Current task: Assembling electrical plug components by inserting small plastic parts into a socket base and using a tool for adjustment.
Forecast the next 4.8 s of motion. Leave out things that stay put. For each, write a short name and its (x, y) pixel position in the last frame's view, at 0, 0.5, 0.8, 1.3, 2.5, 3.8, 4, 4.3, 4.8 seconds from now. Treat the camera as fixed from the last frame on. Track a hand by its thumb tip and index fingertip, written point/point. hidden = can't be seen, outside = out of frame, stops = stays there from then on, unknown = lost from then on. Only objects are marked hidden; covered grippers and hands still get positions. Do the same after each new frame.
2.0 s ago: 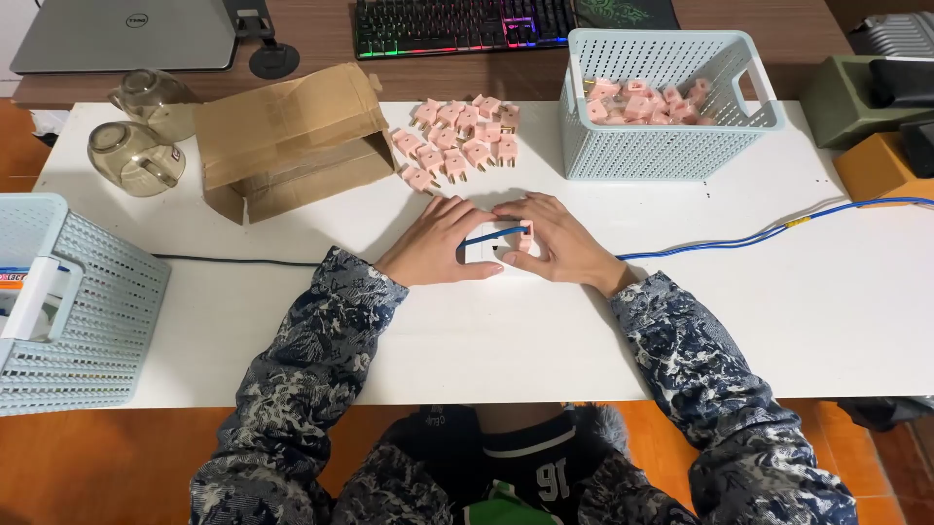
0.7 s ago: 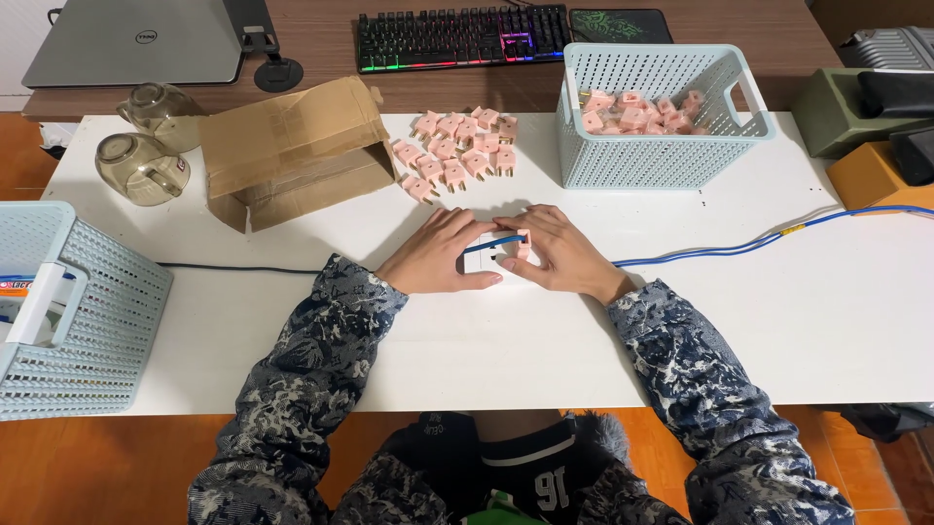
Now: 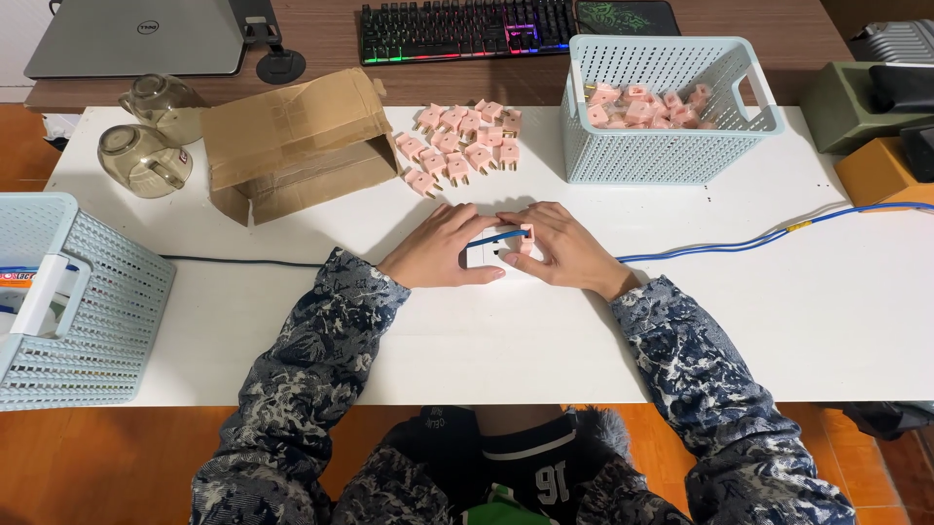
right hand: (504, 258)/(500, 219) (504, 258)/(500, 220) (503, 258)/(501, 219) (505, 258)/(501, 220) (504, 259)/(501, 220) (509, 272)/(508, 221) (508, 282)/(507, 221) stops

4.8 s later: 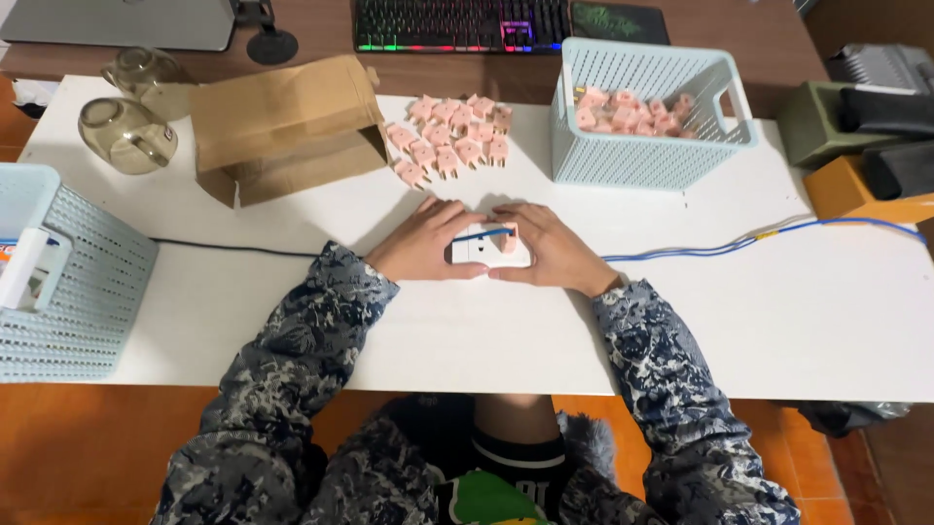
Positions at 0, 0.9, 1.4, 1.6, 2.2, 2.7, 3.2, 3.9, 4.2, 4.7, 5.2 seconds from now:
white socket box with blue wires: (490, 246) (490, 246) (490, 246) (490, 246) (491, 247) (499, 249) (499, 249) (499, 249) (499, 249) (505, 231) (511, 196)
pink plug with blue cable: (508, 238) (508, 238) (508, 238) (512, 235) (511, 233) (507, 236) (461, 192) stops
clear-handled screwdriver: hidden hidden hidden hidden hidden hidden (539, 227) (565, 187) (564, 196) (564, 221) (574, 201)
left hand: (484, 276)/(485, 221) (483, 277)/(487, 222) (483, 276)/(490, 215) (482, 274)/(485, 223) (485, 276)/(483, 225) (488, 243)/(485, 236) (427, 205)/(437, 202) (433, 199)/(442, 196) stops
right hand: (487, 280)/(491, 224) (490, 280)/(492, 226) (492, 269)/(496, 219) (499, 250)/(500, 226) (501, 245)/(501, 228) (510, 250)/(501, 207) (536, 236)/(525, 218) (564, 195)/(563, 178) (564, 213)/(564, 185) (526, 256)/(536, 213) (529, 219)/(546, 180)

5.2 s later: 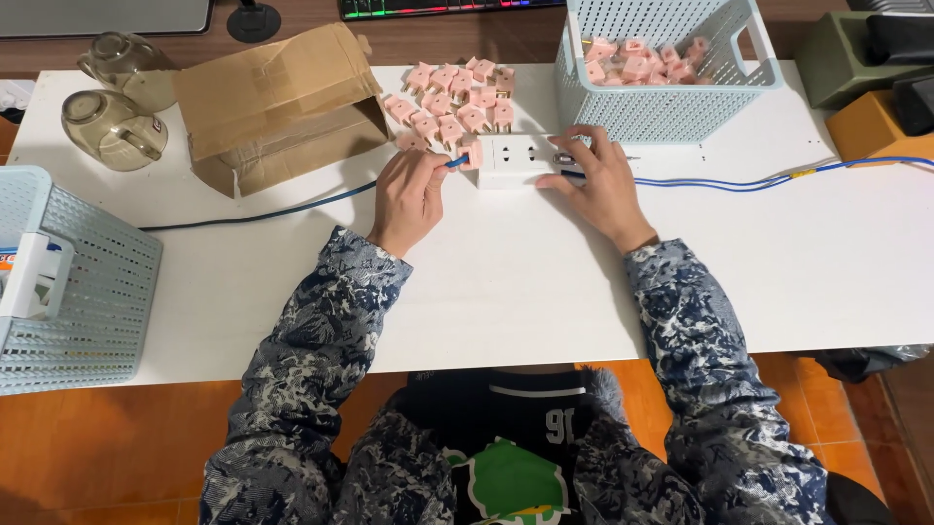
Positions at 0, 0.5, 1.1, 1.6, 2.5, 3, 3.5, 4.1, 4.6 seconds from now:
pink plug with blue cable: (468, 156) (505, 181) (503, 193) (492, 207) (501, 210) (500, 221) (495, 225) stops
clear-handled screwdriver: (584, 159) (546, 175) (536, 187) (530, 201) (558, 160) (546, 172) (521, 196) (514, 198) (512, 204)
left hand: (445, 169)/(453, 165) (476, 191)/(478, 186) (481, 200)/(483, 181) (502, 220)/(502, 184) (493, 220)/(508, 201) (503, 232)/(505, 219) (503, 238)/(496, 214) (507, 240)/(498, 211) (505, 246)/(489, 232)
right hand: (538, 183)/(554, 140) (513, 174)/(509, 153) (506, 191)/(513, 178) (497, 207)/(503, 183) (552, 158)/(557, 130) (540, 174)/(548, 146) (519, 201)/(514, 175) (508, 207)/(508, 177) (511, 202)/(498, 187)

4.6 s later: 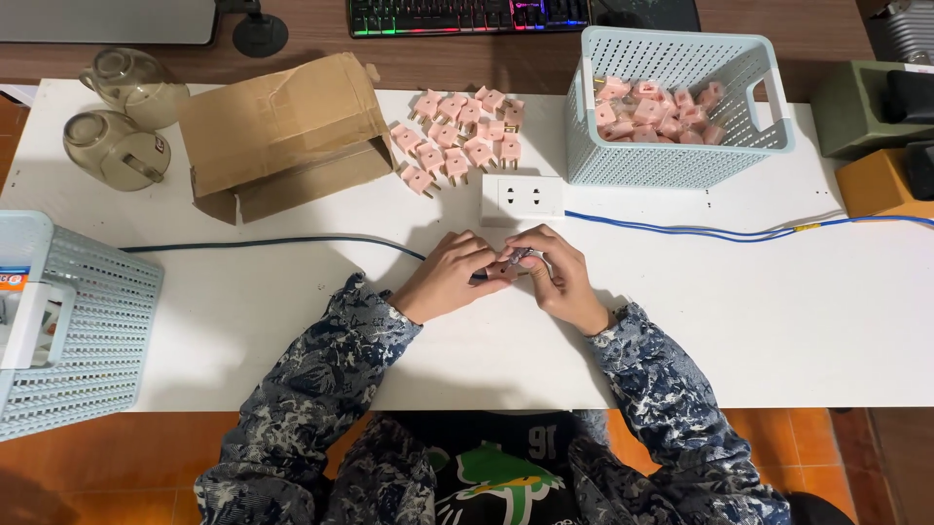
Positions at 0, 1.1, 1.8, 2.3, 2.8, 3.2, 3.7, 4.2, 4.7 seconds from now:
right hand: (517, 257)/(505, 240) (523, 251)/(513, 228) (512, 252)/(505, 231) (507, 258)/(500, 238) (507, 255)/(498, 232) (507, 258)/(503, 234) (513, 258)/(501, 235) (503, 261)/(500, 233) (498, 265)/(495, 242)

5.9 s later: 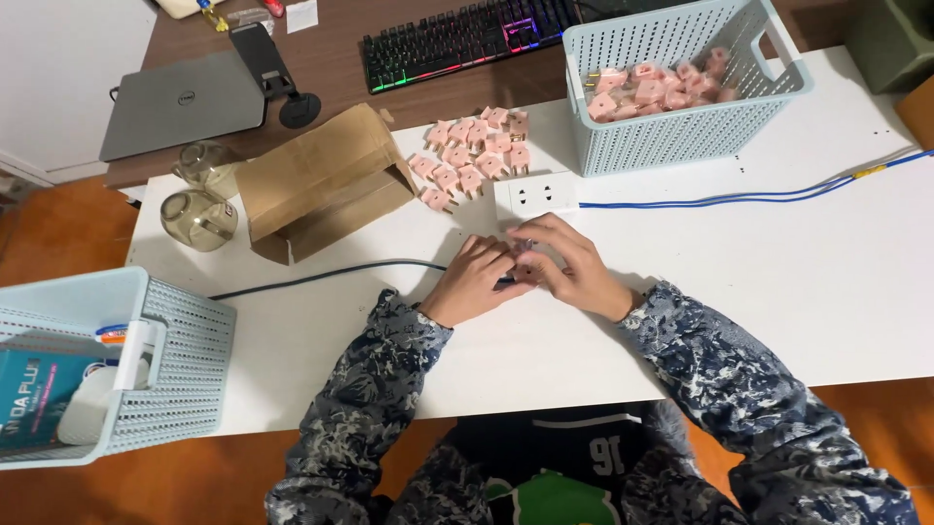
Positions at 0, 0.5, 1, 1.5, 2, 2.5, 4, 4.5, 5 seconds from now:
pink plug with blue cable: (525, 274) (524, 275) (526, 271) (524, 264) (497, 241) (489, 236) (512, 263) (514, 274) (517, 274)
clear-handled screwdriver: (522, 248) (524, 254) (532, 244) (575, 217) (575, 261) (565, 283) (556, 270) (554, 279) (551, 271)
left hand: (538, 285)/(521, 267) (536, 288)/(523, 268) (530, 285)/(516, 272) (518, 259)/(529, 239) (481, 227)/(490, 216) (473, 223)/(478, 208) (499, 246)/(508, 231) (515, 291)/(511, 249) (515, 291)/(516, 249)
right hand: (519, 256)/(509, 231) (519, 259)/(505, 237) (532, 245)/(521, 224) (550, 215)/(558, 175) (558, 257)/(538, 258) (552, 289)/(523, 288) (518, 276)/(517, 250) (526, 286)/(526, 265) (524, 286)/(521, 262)

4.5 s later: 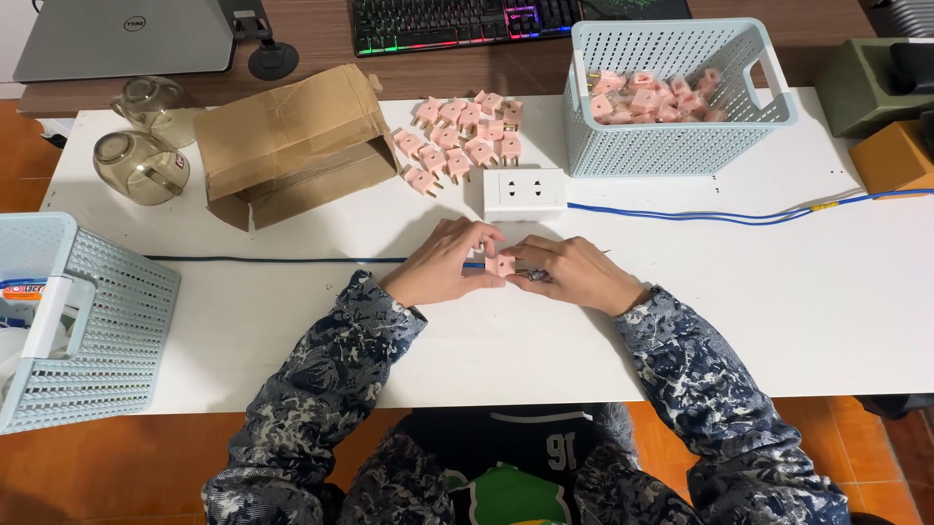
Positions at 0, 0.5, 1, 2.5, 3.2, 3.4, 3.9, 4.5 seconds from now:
clear-handled screwdriver: (539, 274) (536, 267) (540, 257) (565, 198) (529, 233) (531, 233) (520, 246) (520, 243)
pink plug cover: (501, 264) (503, 264) (504, 261) (535, 237) hidden hidden hidden hidden
left hand: (499, 283)/(498, 240) (497, 282)/(502, 240) (497, 282)/(497, 230) (512, 280)/(507, 263) (513, 279)/(504, 261) (511, 278)/(504, 260) (514, 276)/(505, 265) (511, 276)/(501, 258)
right hand: (510, 279)/(511, 257) (508, 279)/(506, 254) (509, 274)/(504, 247) (558, 198)/(568, 165) (523, 237)/(520, 208) (526, 238)/(521, 209) (509, 259)/(506, 224) (521, 244)/(509, 222)

